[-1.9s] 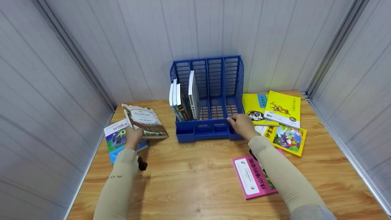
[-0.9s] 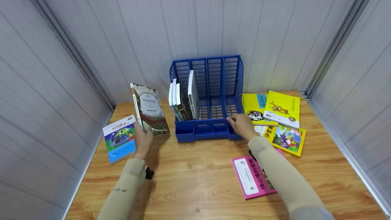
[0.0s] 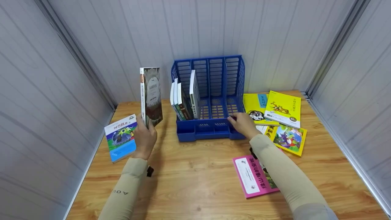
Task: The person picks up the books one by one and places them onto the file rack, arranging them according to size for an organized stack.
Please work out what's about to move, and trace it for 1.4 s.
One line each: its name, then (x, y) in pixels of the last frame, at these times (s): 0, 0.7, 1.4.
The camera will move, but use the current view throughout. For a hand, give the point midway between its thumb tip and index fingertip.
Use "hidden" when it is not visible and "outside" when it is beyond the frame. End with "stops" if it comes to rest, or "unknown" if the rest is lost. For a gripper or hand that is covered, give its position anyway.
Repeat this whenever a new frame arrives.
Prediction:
brown and white illustrated book: (151, 98) (166, 88) (194, 90)
left hand: (146, 115) (153, 110) (171, 113)
right hand: (227, 116) (215, 106) (208, 106)

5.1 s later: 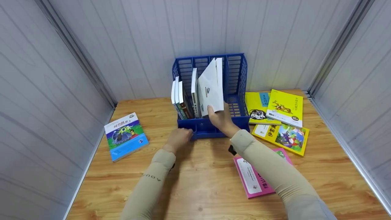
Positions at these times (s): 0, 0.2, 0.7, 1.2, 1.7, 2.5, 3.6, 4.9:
brown and white illustrated book: (211, 89) (209, 89) (208, 90) (203, 91) (197, 93) stops
left hand: (189, 133) (190, 133) (189, 133) (189, 134) (189, 134) (189, 134) (158, 130) (118, 146)
right hand: (206, 100) (204, 100) (203, 99) (201, 100) (197, 102) (210, 102) (231, 110) (229, 116)

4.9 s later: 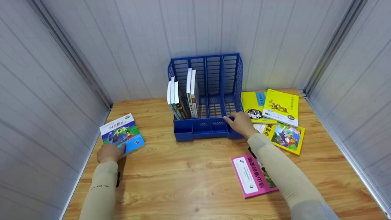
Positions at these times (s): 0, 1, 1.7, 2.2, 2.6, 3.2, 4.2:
blue and white illustrated book: (122, 135) (122, 136) (126, 132) (129, 124) (128, 113) (135, 103) (187, 92)
left hand: (114, 147) (115, 148) (118, 139) (121, 132) (123, 125) (131, 120) (164, 115)
right hand: (225, 116) (224, 116) (224, 117) (224, 117) (224, 117) (226, 113) (208, 110)

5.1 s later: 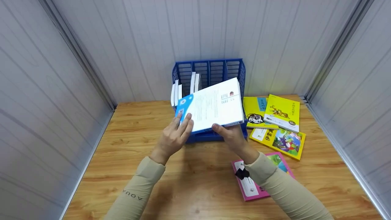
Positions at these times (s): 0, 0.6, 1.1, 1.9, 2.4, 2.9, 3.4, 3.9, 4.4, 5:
blue and white illustrated book: (211, 108) (216, 111) (224, 108) (238, 102) (234, 100) (222, 95) (212, 94) (208, 93) (204, 94) (200, 96)
left hand: (187, 122) (192, 122) (187, 119) (184, 125) (188, 132) (188, 136) stops
right hand: (212, 114) (221, 114) (233, 109) (244, 106) (236, 106) (218, 103) (209, 101) (205, 100) (201, 102) (199, 104)

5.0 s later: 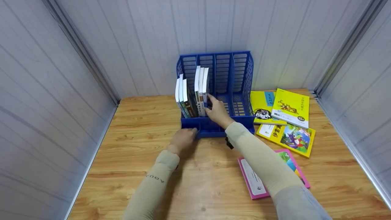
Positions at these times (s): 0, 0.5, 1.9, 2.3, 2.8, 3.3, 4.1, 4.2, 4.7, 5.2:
pink illustrated book: (272, 174) (272, 174) (272, 174) (272, 174) (272, 174) (274, 176) (257, 171) stops
right hand: (204, 100) (210, 98) (251, 135) (259, 154) (262, 161) (263, 161) (250, 157) stops

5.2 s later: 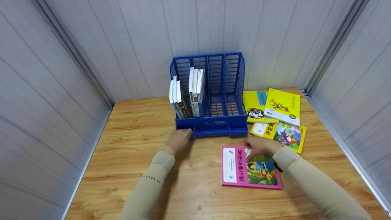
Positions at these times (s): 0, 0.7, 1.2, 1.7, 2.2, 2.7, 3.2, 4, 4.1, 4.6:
pink illustrated book: (250, 167) (248, 165) (241, 153) (237, 140) (233, 130) (229, 133) (226, 131) (210, 102) (210, 99) (210, 92)
left hand: (188, 133) (189, 133) (189, 133) (191, 126) (199, 118) (209, 122) (207, 121) (191, 103) (191, 101) (196, 95)
right hand: (242, 154) (239, 147) (240, 135) (242, 123) (243, 116) (235, 119) (232, 117) (242, 103) (241, 104) (233, 111)

